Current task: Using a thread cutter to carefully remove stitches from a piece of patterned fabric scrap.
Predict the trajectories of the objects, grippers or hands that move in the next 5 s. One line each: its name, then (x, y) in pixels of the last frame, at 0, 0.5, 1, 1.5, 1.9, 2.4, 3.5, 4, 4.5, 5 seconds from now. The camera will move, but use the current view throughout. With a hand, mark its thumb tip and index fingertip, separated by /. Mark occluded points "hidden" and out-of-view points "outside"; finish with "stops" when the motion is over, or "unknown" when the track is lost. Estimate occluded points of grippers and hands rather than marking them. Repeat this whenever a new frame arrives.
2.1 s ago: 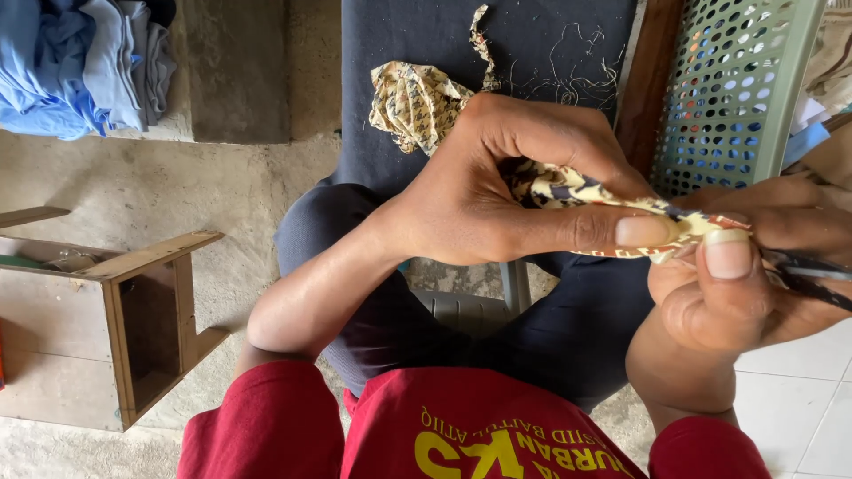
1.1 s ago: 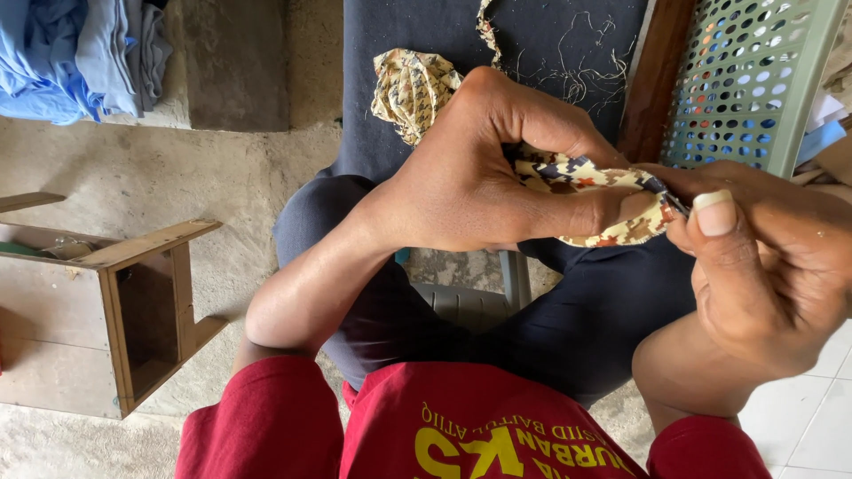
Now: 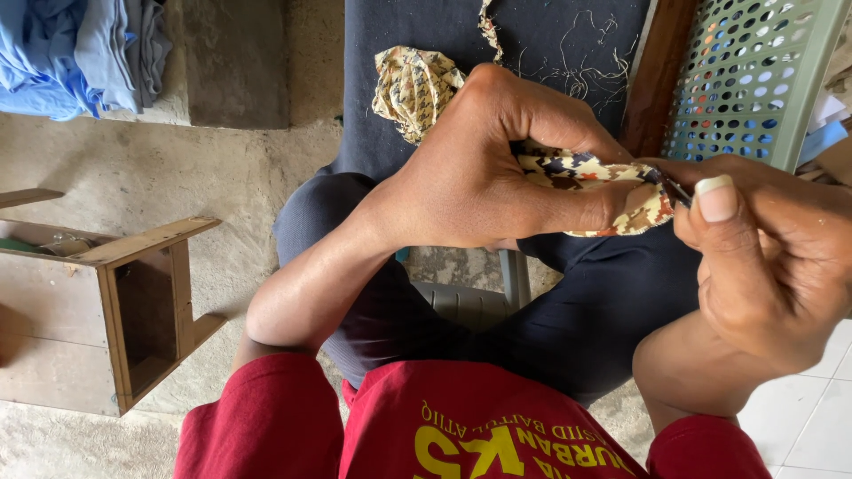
cream houndstooth fabric scrap: (575, 173) (572, 176) (574, 180) (572, 182) (571, 183) (572, 185) (591, 190) (591, 180) (584, 202) (586, 218)
black and silver thread cutter: (676, 193) (662, 194) (665, 193) (656, 196) (658, 196) (650, 197) (754, 214) (726, 182) (747, 189) (739, 206)
left hand: (646, 200)/(643, 197) (642, 205)/(644, 198) (644, 211)/(640, 202) (646, 215)/(634, 217) (644, 216)/(642, 207) (642, 224)/(637, 214) (579, 170)/(603, 155) (636, 135)/(643, 140) (609, 176)/(630, 165) (612, 189)/(625, 190)
right hand: (716, 185)/(678, 230) (693, 174)/(688, 241) (697, 179)/(679, 240) (685, 175)/(693, 250) (695, 179)/(681, 243) (678, 177)/(724, 263) (677, 200)/(696, 193) (605, 194)/(641, 135) (634, 176)/(654, 163) (629, 210)/(777, 189)

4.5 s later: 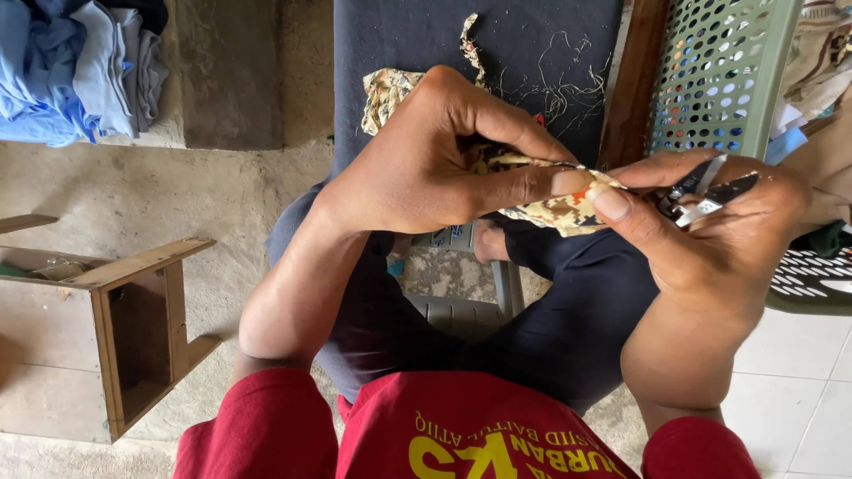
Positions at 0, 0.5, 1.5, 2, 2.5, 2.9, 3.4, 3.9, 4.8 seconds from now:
cream houndstooth fabric scrap: (552, 210) (554, 225) (549, 181) (541, 186) (537, 182) stops
black and silver thread cutter: (700, 194) (693, 210) (710, 204) (620, 206) (614, 200) (612, 195) (612, 193) (607, 190) (603, 192)
left hand: (566, 185)/(585, 175) (568, 197)/(582, 197) (580, 211)/(597, 202) (582, 210)/(571, 219) (581, 199)/(576, 201) (580, 195)/(578, 201) (580, 197)/(580, 199) (583, 197)/(581, 203) (583, 203)/(583, 209)
right hand: (600, 186)/(617, 173) (597, 217)/(722, 193) (608, 205)/(629, 163) (646, 209)/(601, 165) (634, 192)/(634, 246) (634, 185)/(608, 218) (634, 186)/(657, 258) (629, 184)/(618, 226) (623, 185)/(655, 256)

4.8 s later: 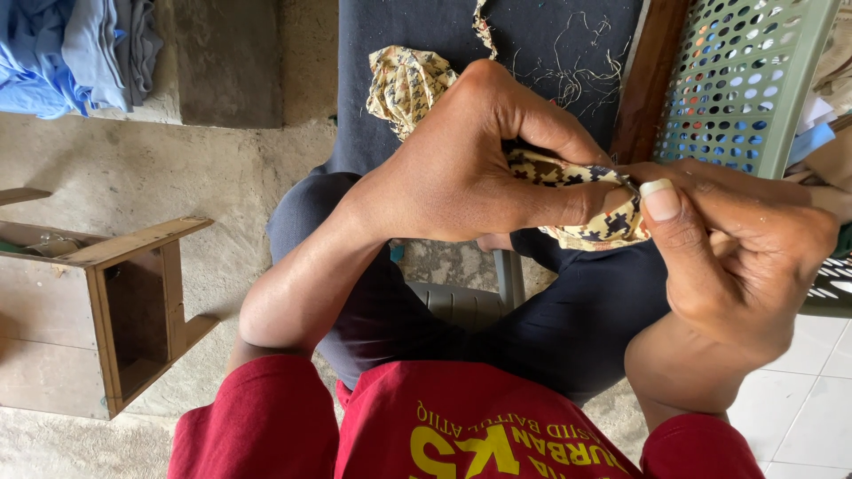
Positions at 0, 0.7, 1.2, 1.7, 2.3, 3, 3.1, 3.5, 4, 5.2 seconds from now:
cream houndstooth fabric scrap: (566, 174) (563, 176) (562, 179) (563, 177) (569, 168) (583, 170) (588, 151) (568, 153) (571, 96) (567, 253)
black and silver thread cutter: (634, 186) (629, 188) (625, 185) (623, 185) (670, 194) (834, 167) (850, 162) outside (673, 143) (783, 261)
left hand: (622, 200)/(618, 206) (621, 204)/(610, 212) (622, 203)/(617, 208) (619, 206)/(609, 219) (630, 194)/(611, 216) (531, 134)/(537, 139) (547, 89)/(544, 103) (571, 60)/(459, 123) (601, 26)/(520, 121) (582, 229)/(595, 232)
right hand: (659, 180)/(686, 256) (647, 180)/(653, 238) (649, 176)/(637, 208) (645, 182)/(657, 245) (593, 228)/(620, 160) (743, 188)/(765, 166) (775, 184)/(792, 167) (809, 76)/(832, 61) (554, 135)/(607, 89) (711, 325)/(744, 309)

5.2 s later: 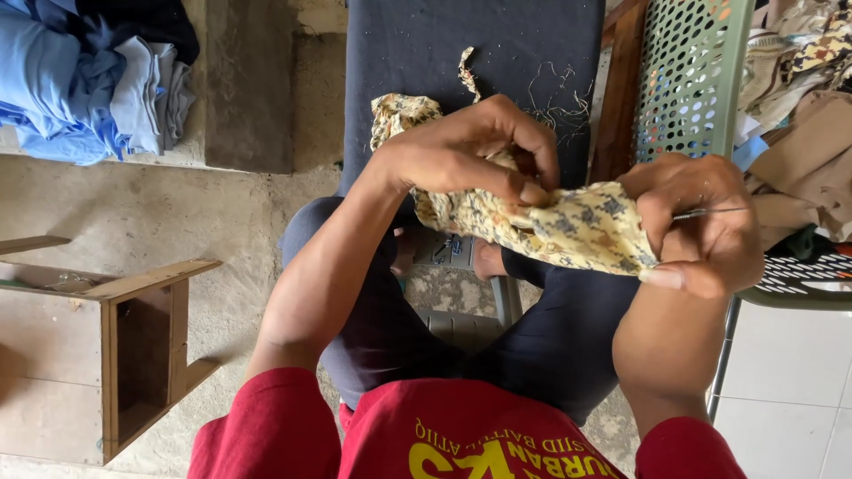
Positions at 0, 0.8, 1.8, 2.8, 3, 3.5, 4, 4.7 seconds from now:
cream houndstooth fabric scrap: (532, 224) (536, 174) (496, 103) (499, 108) (502, 109) (502, 110) (509, 108) (500, 91)
black and silver thread cutter: (699, 213) (730, 137) (623, 157) (591, 154) (595, 157) (595, 157) (595, 152) (628, 152)
left hand: (541, 200)/(553, 204) (554, 152)/(550, 154) (555, 145)/(499, 81) (562, 152)/(502, 96) (568, 152)/(498, 99) (567, 153)/(500, 99) (568, 146)/(509, 99) (563, 104)/(482, 61)
right hand: (655, 274)/(677, 256) (648, 153)/(684, 178) (678, 161)/(603, 153) (599, 159)/(589, 145) (606, 160)/(600, 154) (606, 158)/(601, 167) (612, 151)/(595, 142) (542, 164)/(572, 177)

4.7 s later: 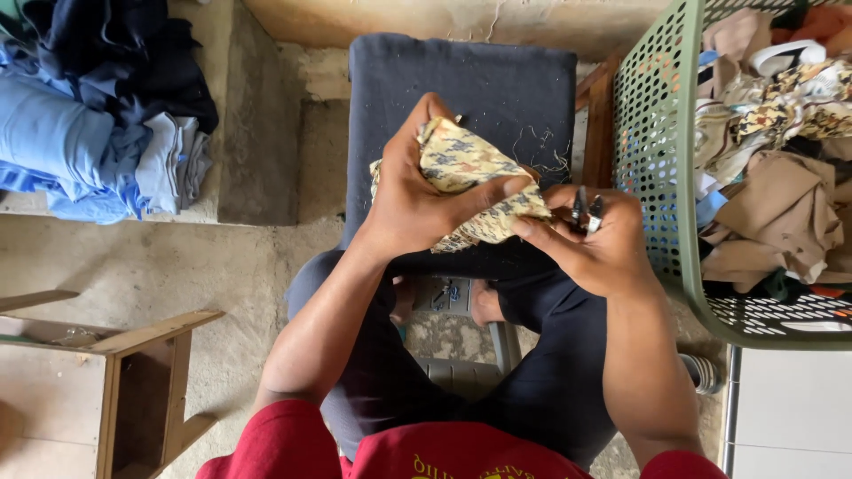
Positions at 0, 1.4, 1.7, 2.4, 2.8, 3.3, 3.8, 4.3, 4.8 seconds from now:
cream houndstooth fabric scrap: (473, 170) (476, 219) (506, 232) (467, 216) (461, 172) (459, 176) (464, 166) (474, 182) (477, 189)
black and silver thread cutter: (586, 213) (611, 188) (675, 226) (669, 158) (654, 107) (697, 119) (748, 108) (744, 114) (659, 136)
left hand: (518, 184)/(452, 155) (509, 197)/(499, 200) (539, 214)/(537, 209) (549, 175)/(558, 157) (559, 113)/(548, 110) (566, 131)/(562, 123) (547, 118)/(544, 107) (574, 143)/(534, 156) (578, 137)/(582, 150)
right hand: (515, 225)/(542, 235) (552, 194)/(548, 186) (590, 222)/(590, 211) (550, 162)/(561, 143) (565, 78)/(569, 104) (605, 87)/(594, 101) (664, 65)/(650, 99) (665, 65)/(649, 94) (551, 147)/(550, 90)

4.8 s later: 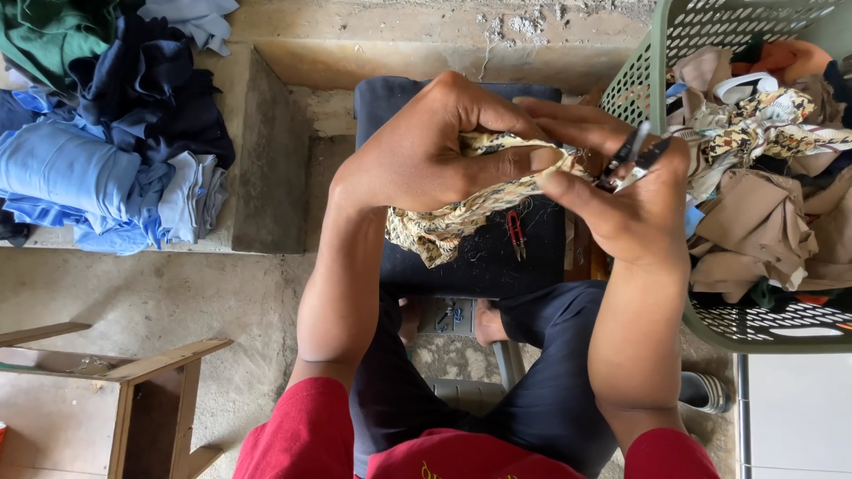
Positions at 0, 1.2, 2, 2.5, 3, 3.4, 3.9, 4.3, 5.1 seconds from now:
cream houndstooth fabric scrap: (473, 209) (484, 206) (526, 218) (530, 222) (531, 180) (530, 183) (528, 184) (532, 190) (532, 196)
black and silver thread cutter: (628, 161) (680, 163) (688, 197) (630, 186) (629, 184) (629, 186) (631, 191) (622, 193) (614, 201)
left hand: (556, 164)/(562, 174) (546, 156)/(531, 173) (586, 183)/(534, 203) (586, 172)/(574, 194) (598, 184)/(599, 187) (601, 188)/(602, 190) (595, 191)/(594, 202) (601, 202)/(534, 229) (591, 204)/(499, 222)
right hand: (537, 171)/(534, 123) (595, 142)/(598, 159) (708, 192)/(665, 151) (638, 195)/(636, 176) (640, 191)/(628, 176) (643, 188)/(633, 188) (640, 199)/(635, 228) (637, 199)/(636, 209) (625, 205)/(627, 208)

